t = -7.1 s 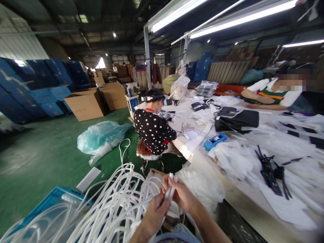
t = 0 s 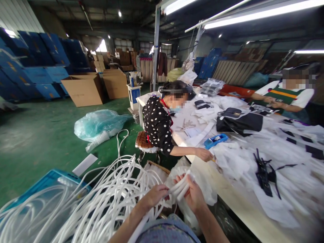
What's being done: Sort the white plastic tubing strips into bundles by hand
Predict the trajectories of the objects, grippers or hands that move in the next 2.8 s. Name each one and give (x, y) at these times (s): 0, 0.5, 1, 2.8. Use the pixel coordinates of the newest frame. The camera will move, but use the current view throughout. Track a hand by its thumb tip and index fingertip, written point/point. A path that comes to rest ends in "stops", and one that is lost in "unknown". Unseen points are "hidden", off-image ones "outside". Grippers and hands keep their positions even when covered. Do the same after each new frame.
bundle of white plastic tubing: (129, 194) (129, 191) (129, 187) (129, 191)
left hand: (170, 193)/(171, 196) (161, 174)/(160, 182) (158, 169)/(168, 172) (162, 170)/(167, 171)

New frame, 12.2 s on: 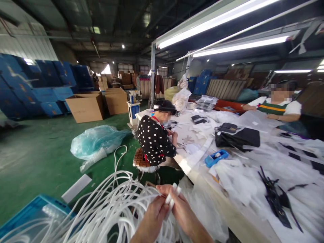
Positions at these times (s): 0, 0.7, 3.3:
bundle of white plastic tubing: (127, 209) (126, 227) (119, 227)
left hand: (169, 204)/(172, 207) (171, 214)/(172, 223) (160, 216)/(156, 221)
right hand: (172, 188)/(162, 191) (173, 190)/(170, 201) (168, 188)/(170, 195)

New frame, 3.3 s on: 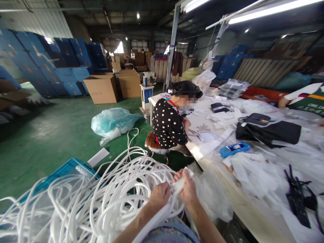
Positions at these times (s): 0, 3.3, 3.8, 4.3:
short white strip: hidden (237, 198) (233, 214) (227, 235)
right hand: (181, 168)/(182, 174) (230, 183)/(234, 189) unknown

